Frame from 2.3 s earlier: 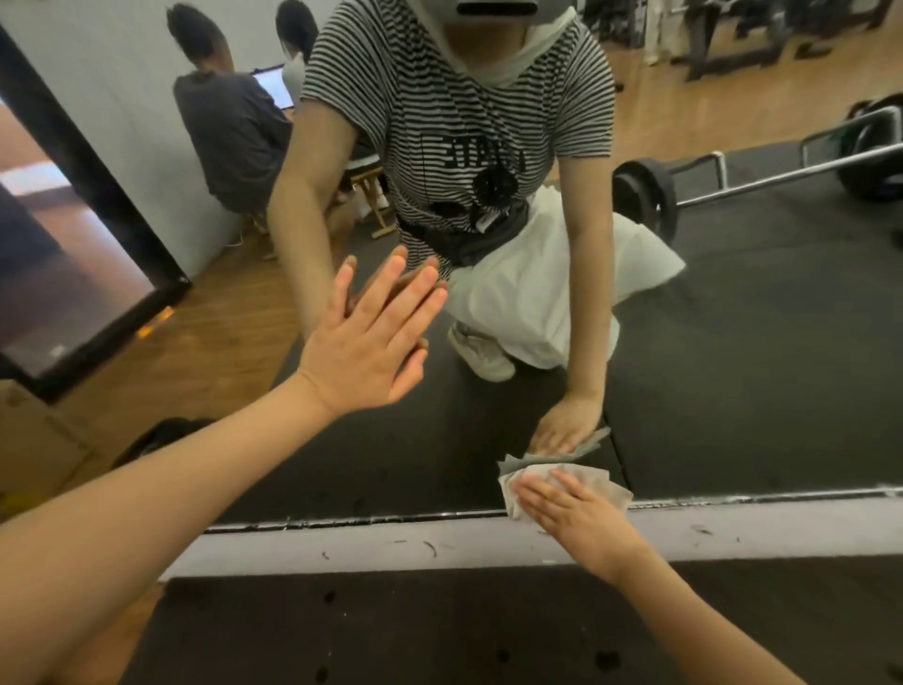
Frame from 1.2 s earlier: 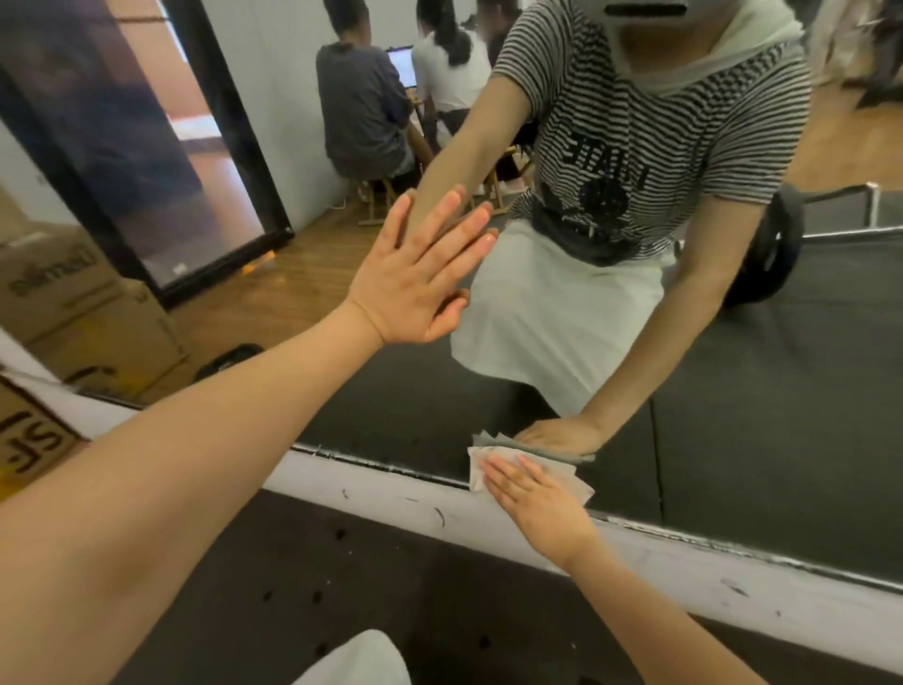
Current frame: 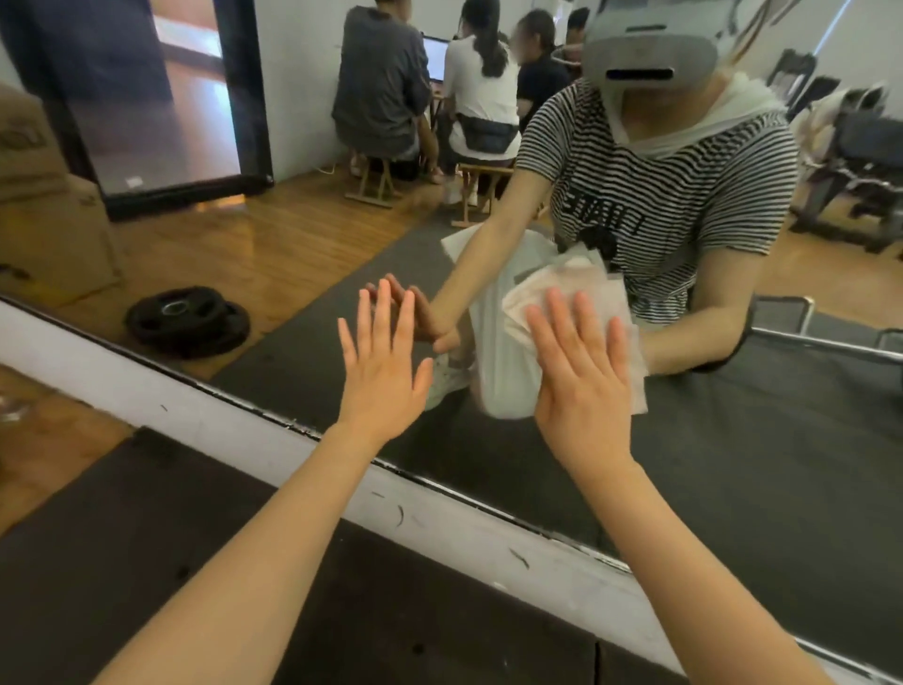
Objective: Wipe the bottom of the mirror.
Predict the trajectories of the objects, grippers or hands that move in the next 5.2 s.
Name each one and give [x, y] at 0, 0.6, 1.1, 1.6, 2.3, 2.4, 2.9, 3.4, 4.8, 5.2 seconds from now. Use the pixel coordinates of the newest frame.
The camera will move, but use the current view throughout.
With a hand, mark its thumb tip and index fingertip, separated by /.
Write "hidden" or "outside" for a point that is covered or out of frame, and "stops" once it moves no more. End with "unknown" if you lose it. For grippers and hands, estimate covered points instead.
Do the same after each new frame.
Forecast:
white paper towel: [578, 332] [478, 502] [437, 456] [474, 307] [432, 478] [440, 478] [418, 403] [415, 278] [342, 249] [351, 371]
left hand: [425, 355]/[401, 285] [393, 411]/[375, 360] [383, 408]/[369, 359] [368, 420]/[331, 372] [357, 485]/[323, 430] [359, 484]/[326, 430] [378, 476]/[312, 441] [354, 465]/[296, 435] [343, 453]/[287, 413] [332, 455]/[279, 413]
right hand: [559, 360]/[545, 298] [487, 556]/[452, 491] [449, 488]/[408, 445] [469, 342]/[449, 284] [442, 527]/[407, 474] [448, 521]/[413, 474] [423, 425]/[390, 393] [408, 316]/[388, 260] [344, 285]/[323, 236] [343, 407]/[330, 363]

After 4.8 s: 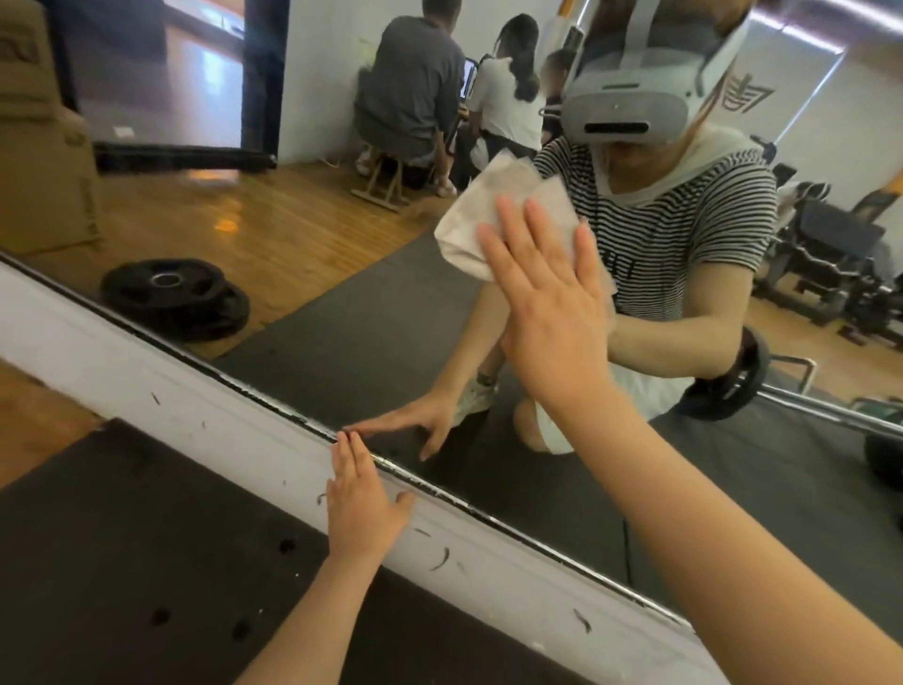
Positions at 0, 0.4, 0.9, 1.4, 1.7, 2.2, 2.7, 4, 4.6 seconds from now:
white paper towel: [519, 234] [457, 386] [435, 466] [466, 298] [484, 271] [422, 385] [398, 450] [361, 298] [329, 397]
left hand: [409, 483]/[344, 426] [393, 483]/[334, 425] [396, 462]/[327, 422] [399, 468]/[336, 422] [393, 470]/[337, 419] [381, 464]/[313, 414] [341, 471]/[273, 413] [324, 430]/[244, 384] [316, 429]/[240, 382]
right hand: [513, 280]/[494, 215] [446, 431]/[428, 373] [441, 506]/[406, 450] [466, 341]/[445, 281] [477, 318]/[455, 251] [406, 427]/[389, 364] [403, 495]/[367, 437] [373, 340]/[340, 283] [326, 431]/[296, 385]

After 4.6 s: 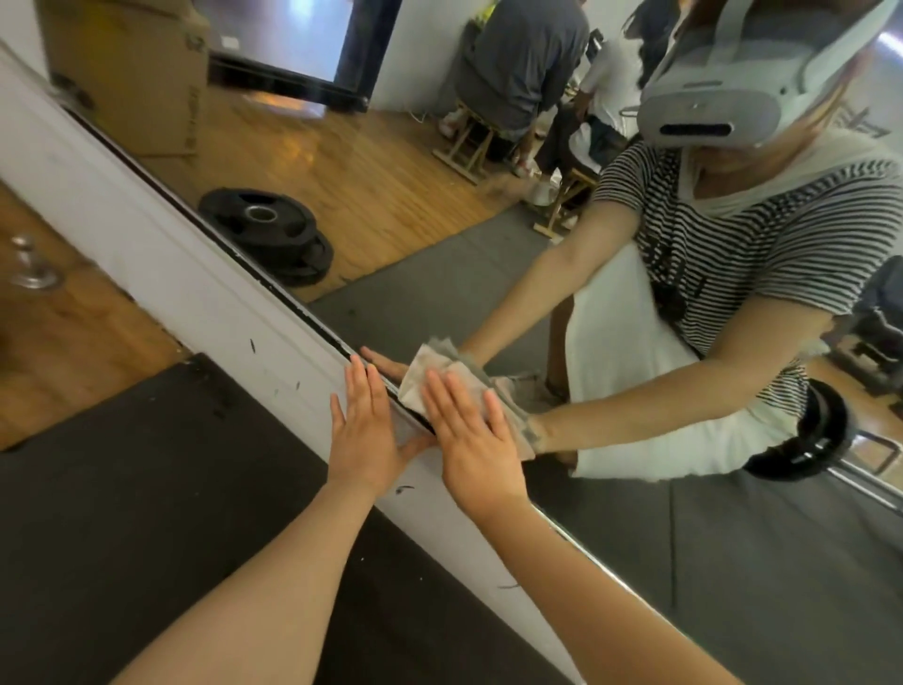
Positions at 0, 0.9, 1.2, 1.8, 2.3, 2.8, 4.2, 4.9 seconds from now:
white paper towel: [463, 398] [660, 145] [565, 156] [430, 389] [505, 203] [543, 144] [389, 374] [381, 373]
left hand: [438, 428]/[365, 358] [419, 403]/[352, 333] [419, 404]/[347, 337] [388, 416]/[350, 338] [415, 420]/[354, 338] [409, 417]/[353, 336] [334, 394]/[320, 316] [321, 385]/[315, 311]
right hand: [451, 434]/[432, 378] [642, 216]/[642, 114] [528, 224]/[540, 122] [428, 444]/[408, 374] [506, 260]/[487, 186] [515, 225]/[524, 126] [355, 398]/[361, 333] [360, 407]/[351, 340]

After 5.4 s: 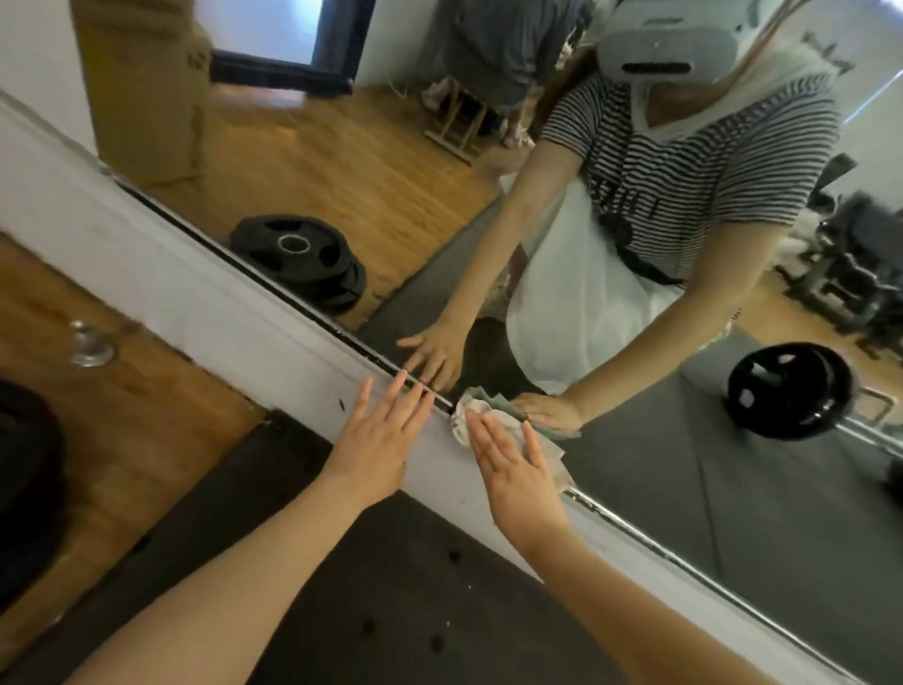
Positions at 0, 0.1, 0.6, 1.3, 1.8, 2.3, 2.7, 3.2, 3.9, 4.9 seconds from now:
white paper towel: [508, 439] [510, 440] [512, 393] [609, 175] [453, 398] [479, 334] [594, 81] [430, 260] [428, 259] [369, 327]
left hand: [405, 442]/[427, 379] [409, 445]/[430, 379] [363, 459]/[371, 366] [406, 418]/[389, 337] [398, 391]/[387, 323] [395, 372]/[367, 296] [373, 384]/[335, 309] [357, 389]/[317, 320] [365, 377]/[319, 315] [359, 369]/[290, 307]
right hand: [498, 483]/[473, 416] [505, 514]/[481, 438] [505, 416]/[474, 381] [580, 228]/[588, 146] [447, 441]/[427, 385] [487, 367]/[456, 313] [576, 167]/[579, 58] [419, 310]/[402, 250] [424, 298]/[406, 247] [369, 374]/[350, 330]

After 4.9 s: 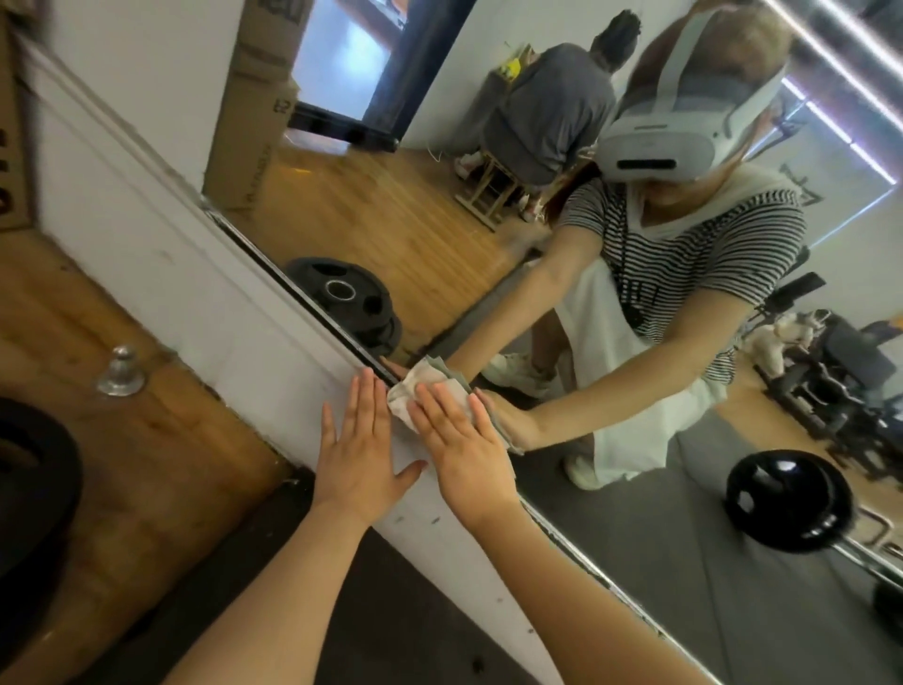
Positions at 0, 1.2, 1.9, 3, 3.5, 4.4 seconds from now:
white paper towel: [444, 403] [411, 334] [414, 387] [431, 271] [387, 231] [395, 170]
left hand: [429, 447]/[374, 372] [401, 396]/[345, 337] [374, 420]/[357, 336] [326, 347]/[285, 282] [346, 338]/[277, 277] [326, 306]/[270, 244]
right hand: [438, 453]/[423, 403] [387, 377]/[378, 322] [388, 443]/[378, 365] [411, 312]/[388, 256] [365, 270]/[353, 202] [369, 217]/[351, 138]

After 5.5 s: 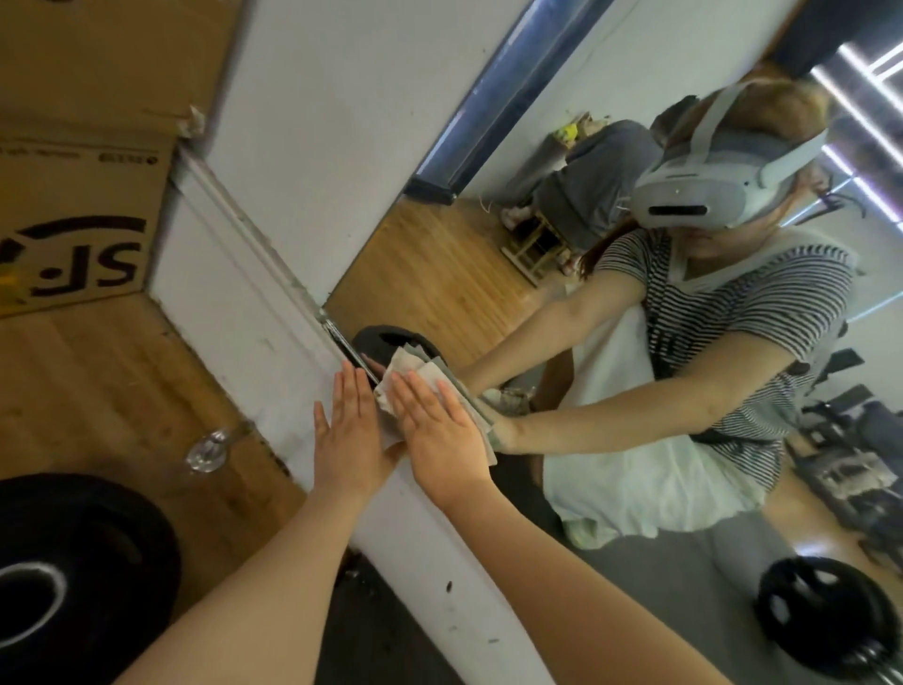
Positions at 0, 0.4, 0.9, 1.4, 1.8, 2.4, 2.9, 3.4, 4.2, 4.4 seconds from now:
white paper towel: [430, 400] [534, 207] [429, 333] [424, 360] [508, 183] [388, 308] [594, 18] [494, 364] [567, 463] [558, 521]
left hand: [410, 427]/[354, 362] [418, 415]/[342, 344] [399, 418]/[340, 345] [393, 421]/[341, 347] [391, 420]/[341, 345] [379, 413]/[343, 342] [489, 297]/[409, 230] [467, 378]/[418, 272] [442, 398]/[440, 305] [455, 405]/[446, 323]
right hand: [405, 425]/[391, 367] [518, 258]/[510, 171] [396, 357]/[388, 291] [394, 386]/[383, 329] [488, 223]/[480, 134] [354, 332]/[338, 281] [574, 82]/outside [476, 421]/[449, 363] [551, 514]/[529, 440] [550, 572]/[524, 497]

